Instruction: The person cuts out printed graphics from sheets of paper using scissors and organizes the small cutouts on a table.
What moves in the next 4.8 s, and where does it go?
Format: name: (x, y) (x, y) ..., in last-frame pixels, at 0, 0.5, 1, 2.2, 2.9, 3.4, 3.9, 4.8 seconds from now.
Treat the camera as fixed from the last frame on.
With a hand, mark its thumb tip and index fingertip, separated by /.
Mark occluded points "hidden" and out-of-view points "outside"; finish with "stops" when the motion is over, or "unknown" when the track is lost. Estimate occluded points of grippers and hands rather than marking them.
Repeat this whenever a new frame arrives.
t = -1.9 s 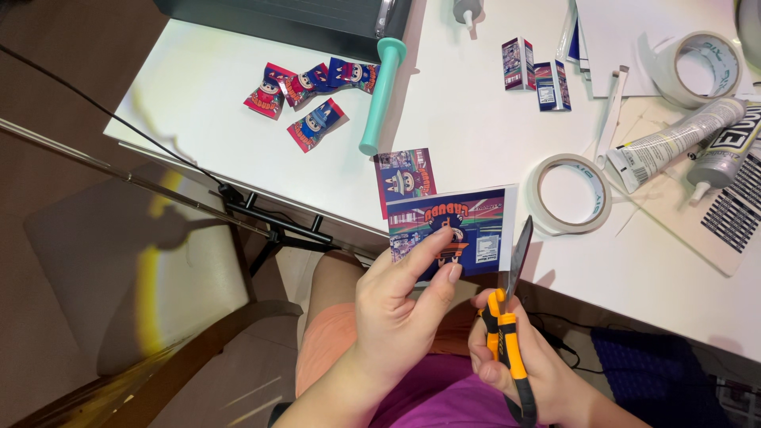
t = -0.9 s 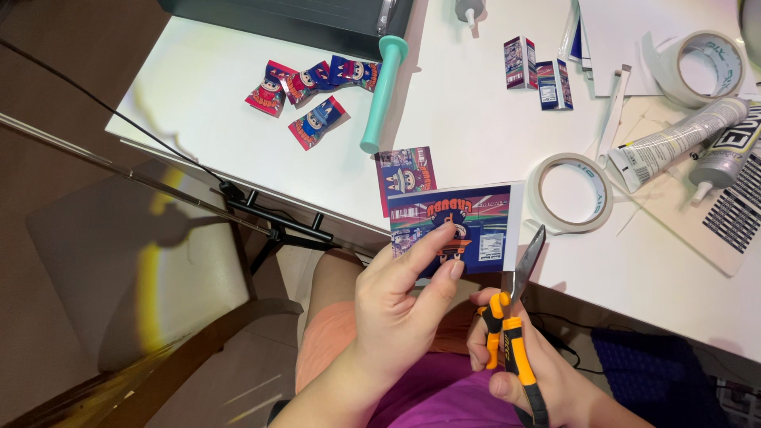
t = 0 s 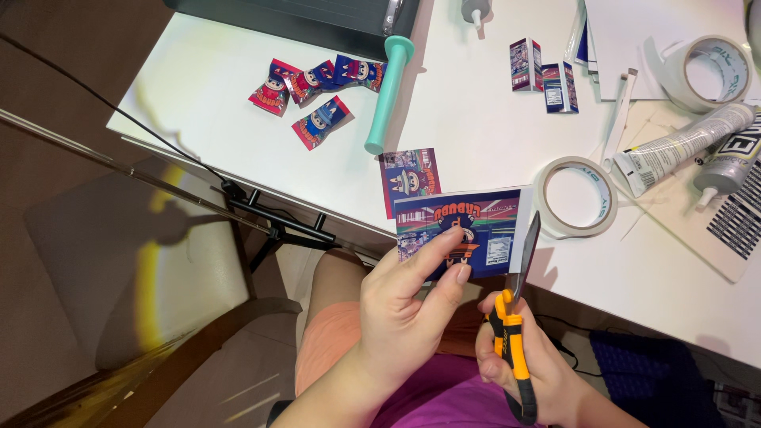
orange and black scissors: (510, 311) (511, 310) (515, 315) (539, 302) (596, 260) (498, 322) stops
blue printed cutout with orange-hat character: (463, 233) (463, 237) (470, 239) (486, 260) (485, 259) (439, 220) (453, 224) (463, 230)
left hand: (462, 271)/(455, 234) (461, 273)/(455, 238) (465, 276)/(462, 237) (478, 292)/(483, 261) (487, 298)/(460, 235) (452, 266)/(442, 208) (461, 267)/(458, 212) (468, 274)/(467, 218)
right hand: (482, 358)/(478, 310) (477, 355)/(479, 314) (490, 376)/(478, 311) (505, 351)/(507, 305) (506, 291)/(545, 251) (491, 394)/(464, 283) (502, 396)/(470, 280) (499, 401)/(469, 281)

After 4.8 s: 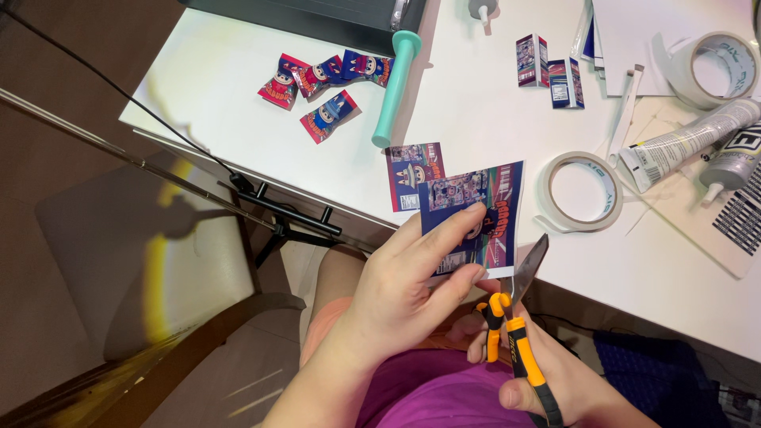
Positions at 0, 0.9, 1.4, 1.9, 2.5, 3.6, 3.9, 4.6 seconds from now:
orange and black scissors: (510, 316) (511, 315) (511, 312) (510, 310) (509, 313) (523, 323) stops
blue printed cutout with orange-hat character: (471, 222) (476, 222) (478, 222) (476, 221) (475, 222) (499, 255) (502, 259) (503, 259)
left hand: (476, 266)/(476, 210) (479, 268)/(479, 211) (483, 268)/(483, 211) (482, 267)/(479, 211) (481, 270)/(477, 207) (500, 298)/(503, 238) stops
right hand: (506, 392)/(475, 276) (487, 369)/(473, 295) (482, 357)/(477, 304) (477, 350)/(475, 305) (477, 359)/(474, 307) (488, 345)/(492, 300) (487, 344)/(490, 301) (489, 334)/(497, 291)

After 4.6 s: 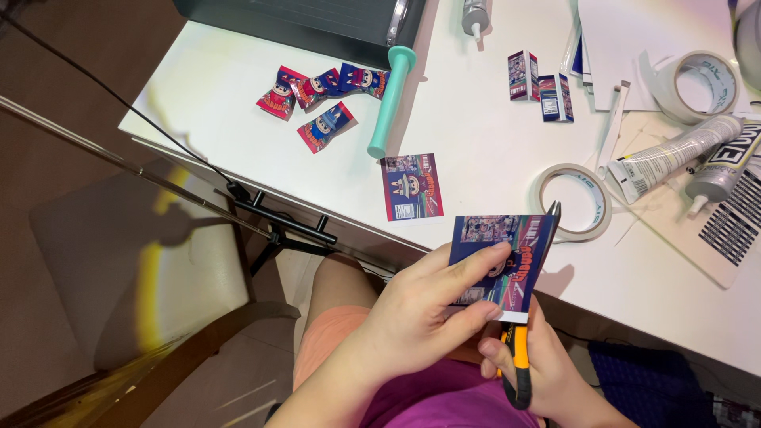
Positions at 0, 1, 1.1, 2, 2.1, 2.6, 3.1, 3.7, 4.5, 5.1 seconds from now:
orange and black scissors: (520, 333) (549, 288) (550, 287) (541, 298) (547, 295) (684, 246) (592, 174) (535, 168) stops
blue printed cutout with orange-hat character: (497, 266) (419, 196) (421, 198) (439, 198) stops
thin white paper trimming: hidden (494, 261) (492, 260) (490, 275) (469, 250) (510, 245) (512, 252) (512, 252) (664, 232) hidden
left hand: (491, 304)/(501, 247) (419, 222)/(416, 198) (421, 225)/(414, 194) (485, 249)/(476, 253) (462, 225)/(462, 226) (488, 247)/(482, 252) (477, 249)/(479, 256) (481, 257)/(478, 259) (499, 263)/(501, 232) (445, 249)/(442, 226)
right hand: (484, 341)/(492, 299) (531, 328)/(567, 267) (533, 327)/(569, 265) (566, 337)/(555, 271) (581, 340)/(563, 269) (644, 300)/(710, 244) (616, 245)/(618, 167) (537, 241)/(535, 220) (680, 217)/(676, 229) (642, 200)/(665, 186)

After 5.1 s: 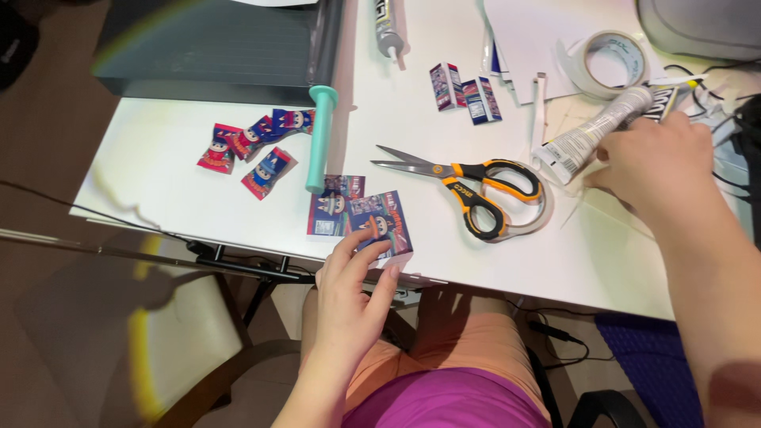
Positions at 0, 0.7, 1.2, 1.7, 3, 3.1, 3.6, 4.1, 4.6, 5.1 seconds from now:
orange and black scissors: (461, 180) (437, 173) (468, 177) (507, 170) (522, 180) stops
blue printed cutout with orange-hat character: (379, 226) (389, 245) (385, 246) (412, 256) (411, 259) (412, 250) (421, 249) (408, 241) (407, 239) (393, 248)
white tape roll: (514, 200) hidden hidden (522, 214) (531, 213) stops
left hand: (393, 268)/(389, 246) (378, 273)/(384, 266) (359, 263)/(350, 247) (383, 252)/(383, 238) (412, 271)/(405, 241) (415, 262)/(406, 232) (424, 274)/(411, 246) (395, 255)/(393, 229) (402, 248)/(406, 240) (388, 272)/(401, 254)
right hand: (581, 180)/(601, 162) (438, 211)/(441, 157) (481, 203)/(476, 170) (511, 191)/(517, 159) (421, 269)/(417, 245) (423, 264)/(421, 235) (437, 259)/(438, 220) (435, 246)/(430, 235) (428, 239)/(422, 227) (406, 282)/(406, 240)

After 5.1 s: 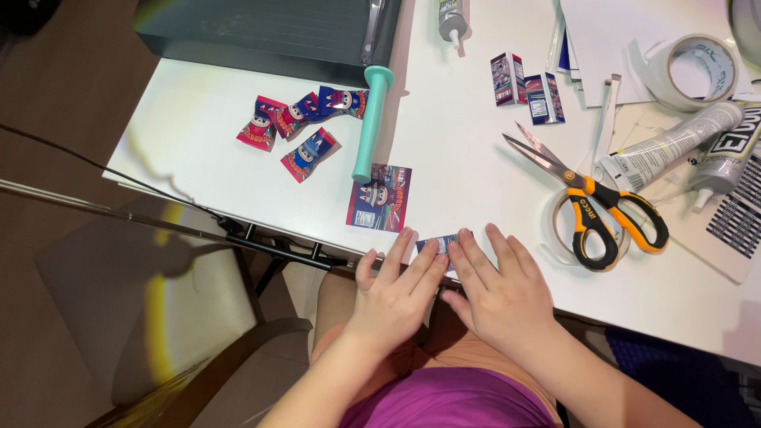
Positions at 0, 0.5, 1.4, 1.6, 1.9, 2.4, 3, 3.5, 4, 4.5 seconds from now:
blue printed cutout with orange-hat character: (440, 252) (439, 285) (460, 181) stops
pink printed cutout with grey-hat character: (379, 197) (379, 197) (364, 252) (376, 256) (409, 264) (417, 319) (443, 306) (449, 344) (452, 304) (453, 298)
left hand: (428, 275)/(444, 257) (425, 259)/(428, 268) (353, 261)/(353, 236) (360, 271)/(363, 242) (387, 283)/(391, 256) (356, 290)/(419, 256) (419, 289)/(429, 283) (447, 324)/(449, 322) (406, 297)/(397, 243) (450, 310)/(443, 262)
right hand: (444, 287)/(450, 243) (451, 284)/(448, 264) (426, 273)/(442, 236) (421, 291)/(433, 240) (461, 277)/(470, 243) (446, 339)/(432, 342) (460, 303)/(460, 260) (455, 330)/(452, 327) (493, 309)/(488, 305) (477, 304)/(468, 264)

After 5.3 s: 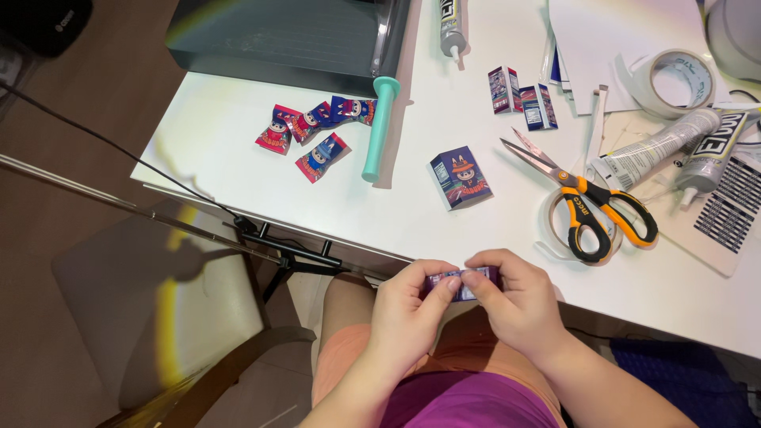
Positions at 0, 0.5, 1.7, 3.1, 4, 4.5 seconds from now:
orange and black scissors: (578, 189) (578, 189) (578, 189) (578, 189) (514, 178) (477, 185)
blue printed cutout with orange-hat character: (460, 177) (460, 177) (454, 189) (429, 192) (448, 157) (448, 157)
pink printed cutout with grey-hat character: (460, 283) (457, 258) (424, 206) hidden hidden hidden
left hand: (453, 282)/(456, 275) (439, 246)/(444, 243) (438, 229)/(438, 200) (452, 251)/(438, 214) (456, 211)/(446, 174) (449, 212)/(442, 173)
right hand: (469, 275)/(469, 267) (469, 234)/(470, 241) (463, 191)/(454, 165) (460, 229)/(437, 207) (507, 170)/(509, 155) (480, 156)/(487, 138)

